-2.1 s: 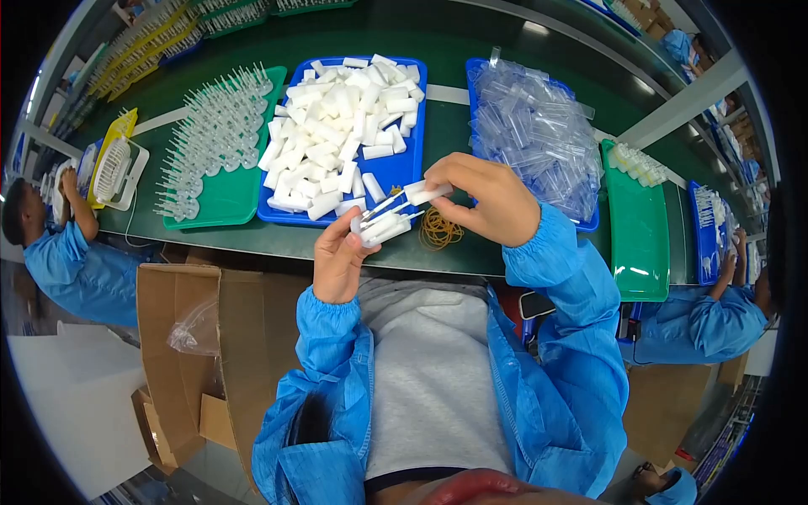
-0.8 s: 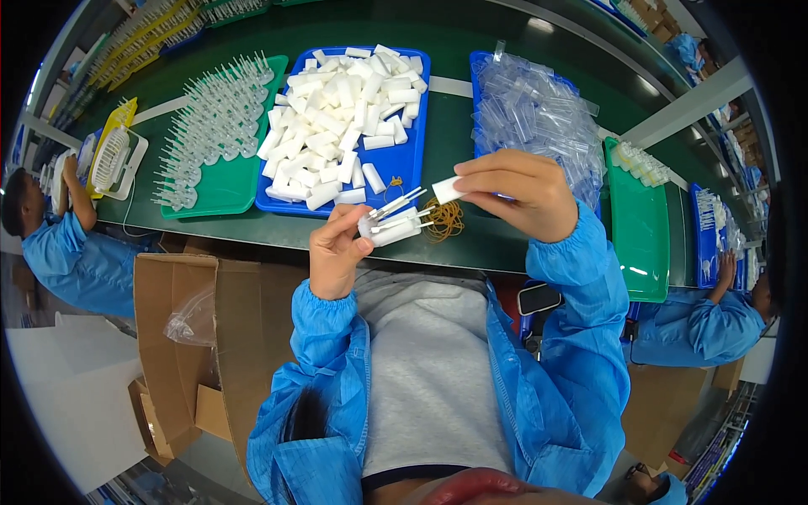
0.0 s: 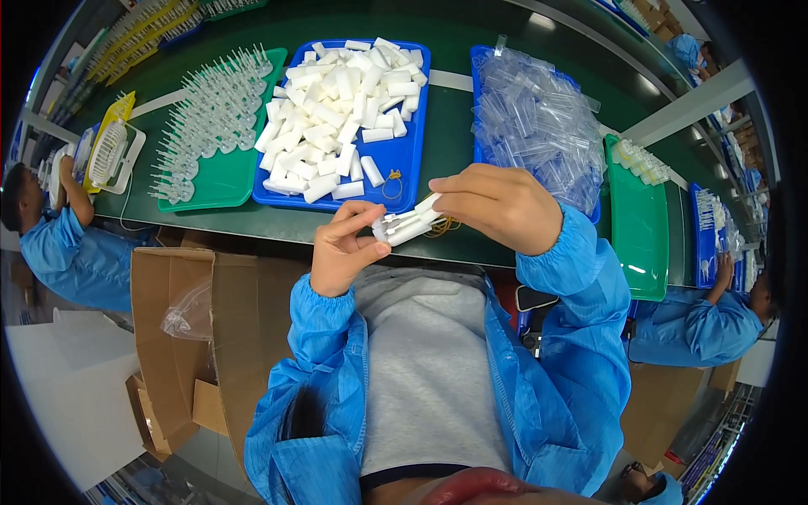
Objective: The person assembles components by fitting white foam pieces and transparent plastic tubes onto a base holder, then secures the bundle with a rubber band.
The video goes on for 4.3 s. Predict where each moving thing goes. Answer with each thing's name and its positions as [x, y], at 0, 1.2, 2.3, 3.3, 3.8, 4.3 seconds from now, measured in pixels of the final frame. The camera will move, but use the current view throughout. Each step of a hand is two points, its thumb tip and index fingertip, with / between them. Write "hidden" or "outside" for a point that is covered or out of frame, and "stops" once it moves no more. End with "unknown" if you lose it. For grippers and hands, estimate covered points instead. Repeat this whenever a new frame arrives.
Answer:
pronged plastic base holder: [395, 229] [384, 231] [363, 199] [360, 204] [369, 204] [384, 215]
white foam piece: [428, 205] [389, 227] hidden hidden hidden hidden
white foam piece: [377, 135] [377, 135] [377, 134] [380, 140] [413, 181] [384, 201]
left hand: [388, 249]/[382, 207] [385, 250]/[383, 207] [349, 218]/[348, 187] [340, 217]/[338, 186] [345, 216]/[345, 190] [362, 224]/[364, 194]
right hand: [452, 211]/[446, 199] [420, 236]/[398, 221] [402, 141]/[388, 126] [386, 153]/[379, 134] [433, 190]/[421, 174] [431, 221]/[414, 215]

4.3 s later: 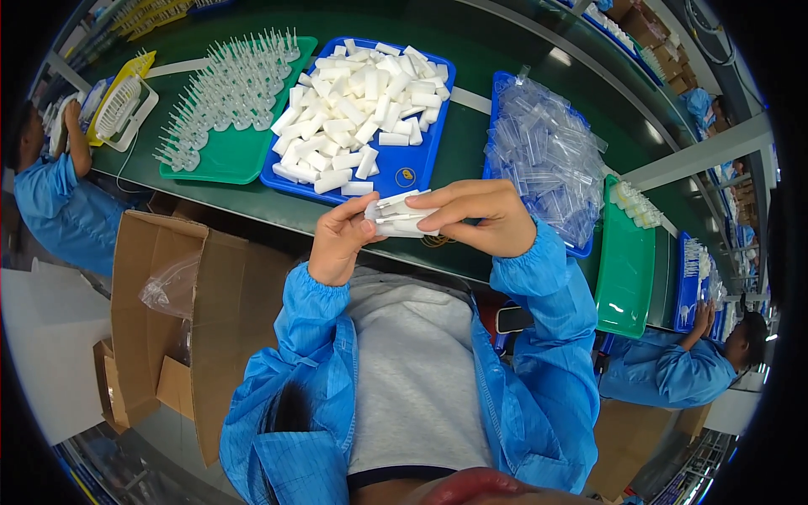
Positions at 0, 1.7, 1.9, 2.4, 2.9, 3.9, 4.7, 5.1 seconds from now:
pronged plastic base holder: [390, 217] [373, 206] [372, 206] [385, 224] [390, 241] [389, 220] [402, 229] [401, 230]
white foam piece: [366, 163] [422, 166] [432, 175] [392, 210] [396, 230] hidden hidden hidden
transparent plastic tube: hidden hidden hidden hidden hidden [595, 173] [450, 221] [464, 227]
left hand: [368, 223]/[373, 195] [348, 211]/[350, 193] [347, 212]/[349, 192] [373, 230]/[373, 207] [379, 247]/[384, 221] [366, 218]/[379, 197] [403, 238]/[402, 212] [404, 240]/[400, 216]
right hand: [439, 229]/[425, 221] [438, 173]/[439, 158] [449, 185]/[450, 169] [415, 218]/[414, 200] [412, 247]/[417, 236] [587, 177]/[602, 167] [439, 238]/[443, 201] [453, 244]/[476, 208]

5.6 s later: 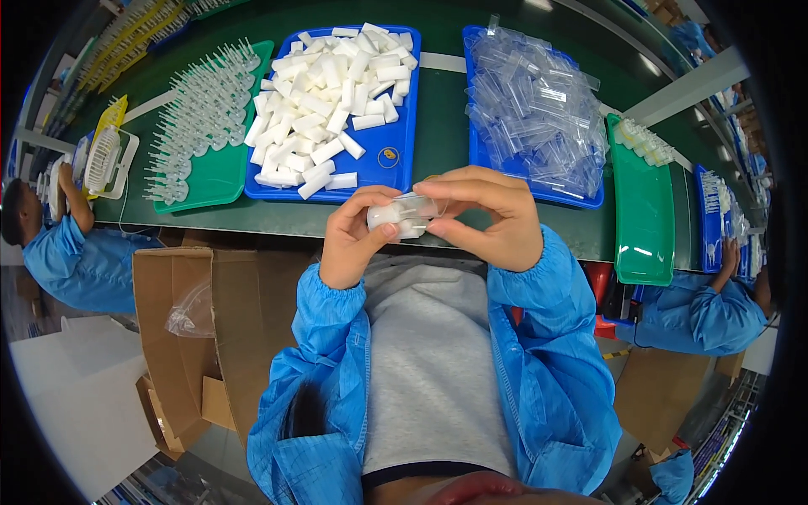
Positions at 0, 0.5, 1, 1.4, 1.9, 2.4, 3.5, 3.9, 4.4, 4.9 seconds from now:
pronged plastic base holder: [391, 218] [390, 218] [391, 217] [389, 218] [390, 215] [383, 222] [391, 233] [414, 234] [412, 236] [409, 218]
transparent plastic tube: [422, 206] [425, 214] [433, 207] [424, 211] [424, 208] [422, 221] [436, 227] [447, 218] [435, 227] hidden
left hand: [397, 226]/[393, 202] [395, 227]/[390, 202] [399, 228]/[392, 204] [395, 229]/[388, 204] [383, 222]/[378, 207] [378, 222]/[370, 215] [354, 221]/[382, 199] [379, 227]/[399, 206] [379, 214]/[400, 214] [386, 231]/[388, 196]
right hand: [433, 227]/[426, 187] [439, 231]/[428, 197] [437, 224]/[439, 190] [434, 228]/[438, 195] [430, 228]/[434, 201] [426, 236]/[432, 212] [435, 229]/[431, 206] [458, 232]/[449, 204] [454, 236]/[444, 209] [484, 134]/[472, 103]

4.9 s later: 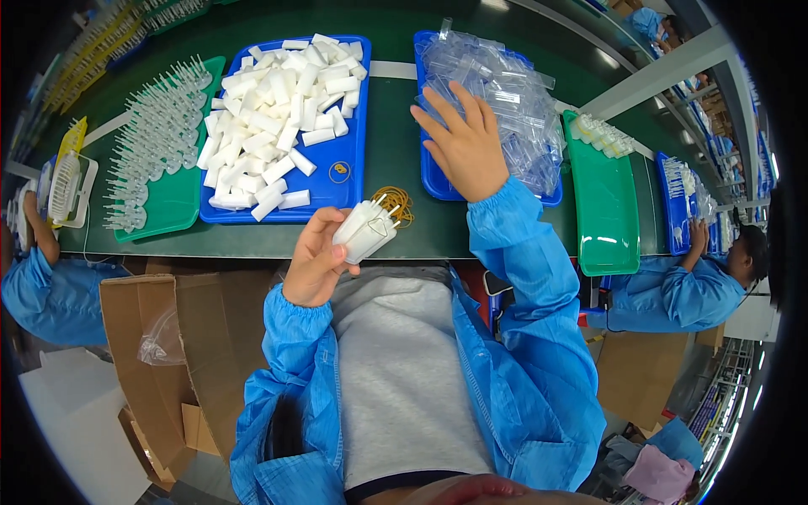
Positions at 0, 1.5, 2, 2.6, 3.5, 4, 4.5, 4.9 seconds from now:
pronged plastic base holder: [364, 232] [367, 244] [370, 245] [369, 240] [365, 240] [361, 246] [352, 250] [354, 249]
transparent plastic tube: hidden [380, 238] [394, 232] [392, 230] [400, 235] [395, 232] [399, 231] [404, 233]
left hand: [341, 248]/[342, 212] [377, 251]/[372, 226] [378, 254]/[373, 230] [372, 251]/[367, 227] [372, 249]/[366, 227] [373, 255]/[367, 235] [321, 251]/[346, 227] [332, 245]/[345, 227]
right hand: [436, 142]/[422, 111] [393, 254]/[371, 221] [391, 248]/[390, 218] [415, 240]/[407, 224] [411, 246]/[405, 222] [409, 241]/[404, 222] [415, 251]/[412, 219] [413, 242]/[406, 219]

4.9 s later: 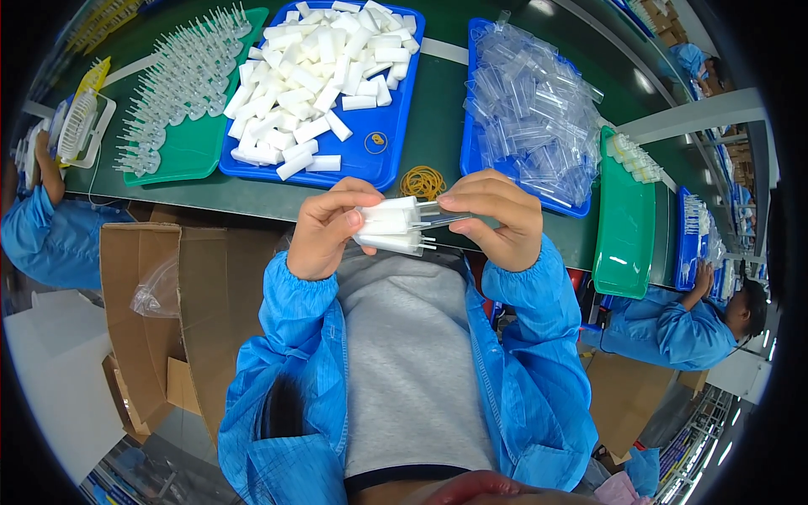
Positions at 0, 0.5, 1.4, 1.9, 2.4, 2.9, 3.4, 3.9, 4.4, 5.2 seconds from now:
pronged plastic base holder: [383, 225] [384, 218] [385, 222] [382, 238] [380, 221] [387, 211] [378, 197] [394, 204] [402, 213] [408, 205]
transparent plastic tube: [441, 217] [437, 217] [432, 209] [403, 221] hidden hidden hidden hidden hidden hidden
transparent plastic tube: hidden hidden hidden hidden hidden hidden [529, 141] [457, 206] [454, 215] [472, 196]
left hand: [360, 217]/[377, 200] [391, 225]/[392, 204] [374, 225]/[392, 195] [336, 229]/[386, 202] [351, 228]/[363, 207] [366, 228]/[366, 201] [358, 213]/[356, 181] [384, 214]/[382, 185] [408, 224]/[407, 195] [407, 219]/[407, 190]
right hand: [448, 228]/[445, 204] [445, 226]/[444, 203] [449, 226]/[450, 197] [409, 233]/[405, 206] [526, 149]/[526, 126] [529, 147]/[530, 125] [516, 148]/[528, 133] [450, 213]/[443, 196] [442, 223]/[436, 206] [474, 214]/[478, 183]

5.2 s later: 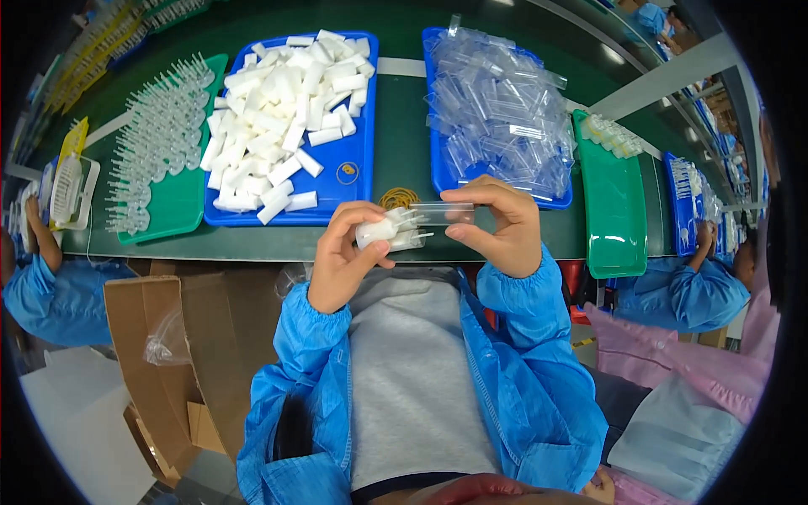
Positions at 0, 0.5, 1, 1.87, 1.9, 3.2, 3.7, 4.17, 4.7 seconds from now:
pronged plastic base holder: [385, 231] [383, 237] [380, 240] [375, 236] [376, 236] [376, 234] stops
transparent plastic tube: [443, 213] [422, 228] [422, 235] [428, 229] [428, 229] hidden hidden hidden hidden
transparent plastic tube: hidden hidden hidden hidden hidden hidden hidden [461, 143] [474, 162]
left hand: [387, 245]/[382, 217] [392, 252]/[386, 222] [392, 255]/[388, 228] [378, 251]/[380, 212] [376, 251]/[377, 208] [363, 251]/[355, 238] [374, 250]/[350, 208] [377, 251]/[356, 212] [380, 252]/[365, 214]
right hand: [449, 230]/[447, 199] [425, 243]/[425, 208] [425, 253]/[425, 219] [431, 244]/[434, 213] [434, 241]/[437, 210] [466, 185]/[465, 162] [459, 172]/[452, 135] [468, 158]/[461, 134] [474, 173]/[472, 150]

